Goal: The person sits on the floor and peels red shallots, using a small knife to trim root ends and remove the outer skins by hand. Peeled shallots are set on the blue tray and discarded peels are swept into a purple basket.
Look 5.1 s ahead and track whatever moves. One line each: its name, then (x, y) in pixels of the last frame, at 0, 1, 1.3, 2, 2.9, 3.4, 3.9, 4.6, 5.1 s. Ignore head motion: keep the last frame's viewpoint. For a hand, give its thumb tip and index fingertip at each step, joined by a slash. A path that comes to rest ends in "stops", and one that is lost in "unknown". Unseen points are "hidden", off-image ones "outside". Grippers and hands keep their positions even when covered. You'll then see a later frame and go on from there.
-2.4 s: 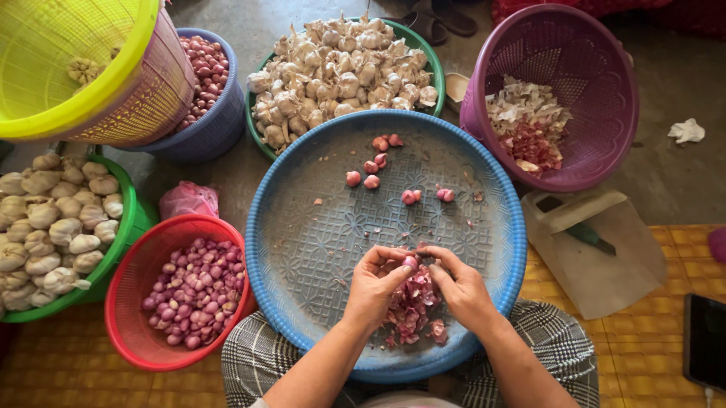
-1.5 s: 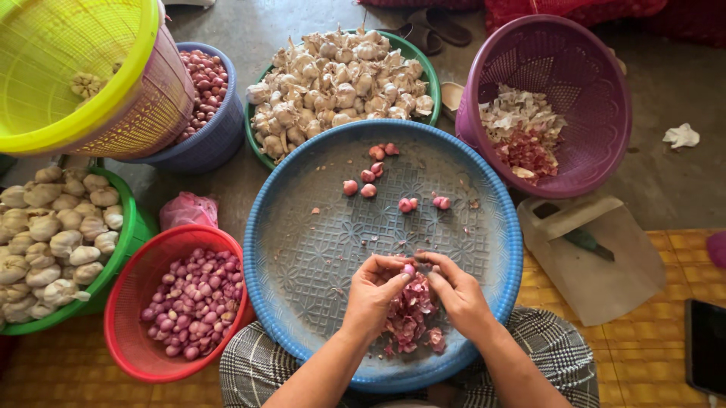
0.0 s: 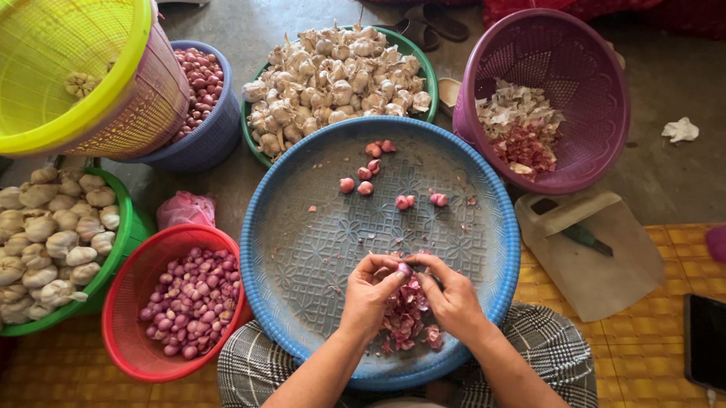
small green-handled knife: (417, 267) (418, 266) (419, 267) (420, 267) (452, 265) (421, 269) (420, 270) (419, 270) (427, 266)
right hand: (421, 275)/(410, 259) (423, 273)/(411, 259) (426, 272)/(414, 261) (425, 270)/(414, 257) (430, 270)/(437, 237) (423, 281)/(412, 260) (428, 279)/(413, 262) (422, 280)/(410, 261) (427, 275)/(417, 258)

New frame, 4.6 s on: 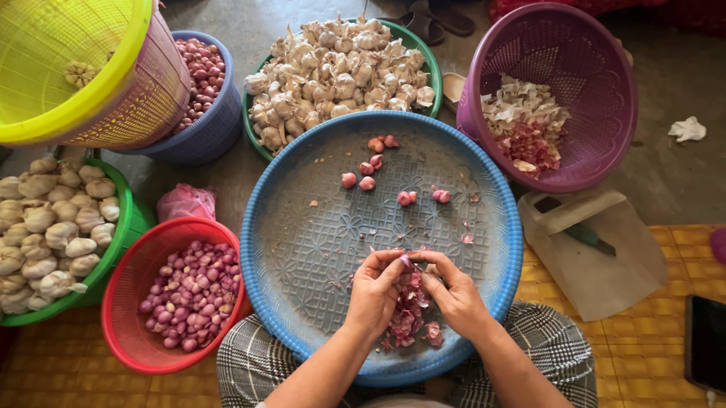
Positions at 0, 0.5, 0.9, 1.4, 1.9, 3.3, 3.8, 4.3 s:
small green-handled knife: (421, 266) (429, 262) (425, 263) (438, 282) (452, 265) (452, 255) (462, 193) (429, 204)
small red shallot: (405, 262) (407, 260) (408, 263) (398, 268) (420, 277) (375, 265) hidden hidden
left hand: (396, 263)/(398, 254) (398, 262)/(399, 253) (402, 267)/(403, 254) (376, 250)/(405, 247) (425, 284)/(422, 267) (367, 259)/(374, 253) (345, 239)/(336, 222) (406, 232)/(399, 212)
right hand: (424, 277)/(412, 258) (429, 272)/(418, 254) (429, 272)/(420, 255) (419, 287)/(429, 240) (431, 271)/(440, 233) (437, 260)/(436, 254) (449, 193)/(449, 170) (415, 203)/(414, 188)

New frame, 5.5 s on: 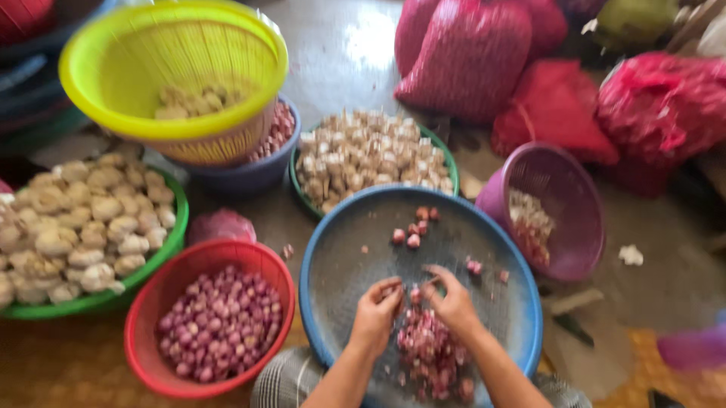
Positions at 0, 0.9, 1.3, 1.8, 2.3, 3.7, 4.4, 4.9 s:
small green-handled knife: (436, 283) (422, 307) (428, 308) (444, 320) (433, 313) (444, 345) stops
red shallot bulb: (415, 295) (412, 303) (416, 303) (417, 305) (421, 312) stops
left hand: (401, 284)/(403, 274) (412, 302)/(407, 298) (417, 306)/(415, 295) (416, 308)/(417, 300) (418, 310)/(420, 307) (419, 316)/(412, 310) stops
right hand: (421, 283)/(423, 263) (422, 316)/(418, 302) (426, 313)/(421, 304) (442, 309)/(433, 299) (433, 321)/(430, 310) (441, 327)/(430, 313) stops

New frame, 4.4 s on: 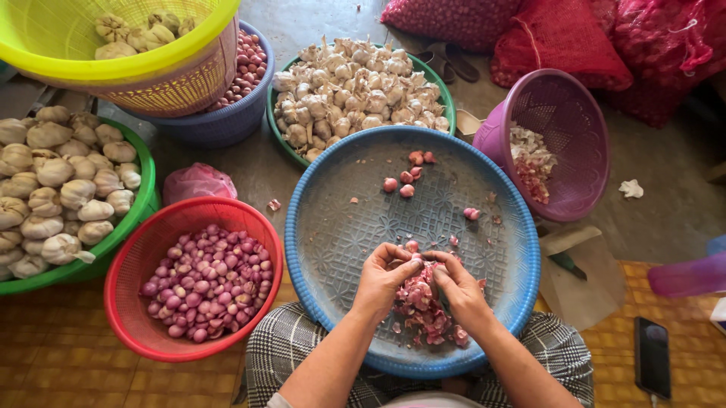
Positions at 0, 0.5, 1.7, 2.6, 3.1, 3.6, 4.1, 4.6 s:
small green-handled knife: (439, 289) (440, 290) (435, 286) (445, 290) (439, 275) (446, 287) (440, 273) (440, 273)
left hand: (415, 263)/(405, 258) (414, 263)/(406, 256) (417, 263)/(419, 252) (417, 264)/(417, 252) (417, 262)/(415, 247) (415, 264)/(416, 251) (422, 269)/(416, 258) (420, 269)/(416, 261)

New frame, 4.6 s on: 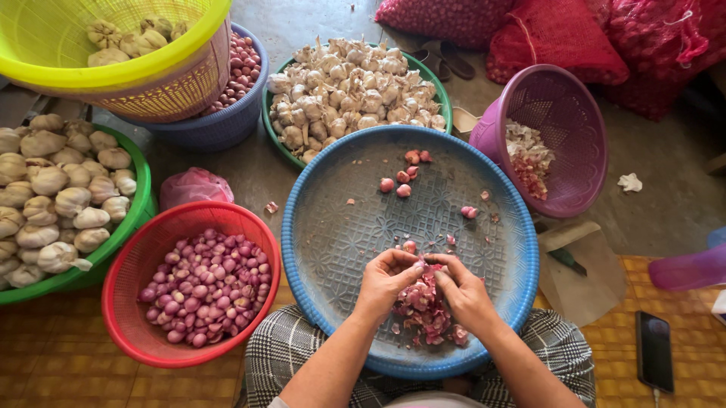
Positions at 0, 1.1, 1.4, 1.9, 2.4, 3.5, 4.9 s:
small green-handled knife: (439, 272) (445, 286) (441, 290) (448, 271) (445, 257) (418, 247) (417, 262)
red shallot bulb: (408, 246) (408, 246) (408, 246) (408, 246) (408, 246) (399, 253) (413, 272)
left hand: (419, 268)/(415, 260) (416, 264)/(416, 256) (415, 263)/(414, 256) (421, 260)/(419, 253) (307, 240)/(301, 232) (379, 231)/(390, 219) (402, 258)/(400, 248)
right hand: (436, 276)/(427, 260) (441, 272)/(432, 256) (436, 273)/(425, 256) (431, 267)/(429, 255) (422, 254)/(423, 239) (395, 249)/(397, 223) (411, 266)/(410, 249)

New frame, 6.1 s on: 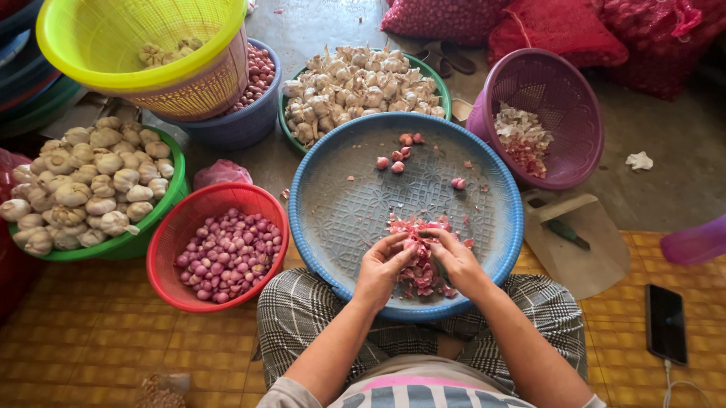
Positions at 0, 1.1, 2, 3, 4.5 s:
red shallot bulb: (411, 244) (418, 255) (414, 248) (417, 257) (421, 259)
left hand: (410, 248)/(411, 234) (417, 260)/(421, 246) (407, 250)/(411, 238) (417, 261)/(418, 249) (421, 264)/(419, 256)
right hand: (429, 242)/(417, 227) (439, 237)/(429, 233) (431, 266)/(425, 242) (430, 263)/(422, 249) (426, 250)/(425, 239)

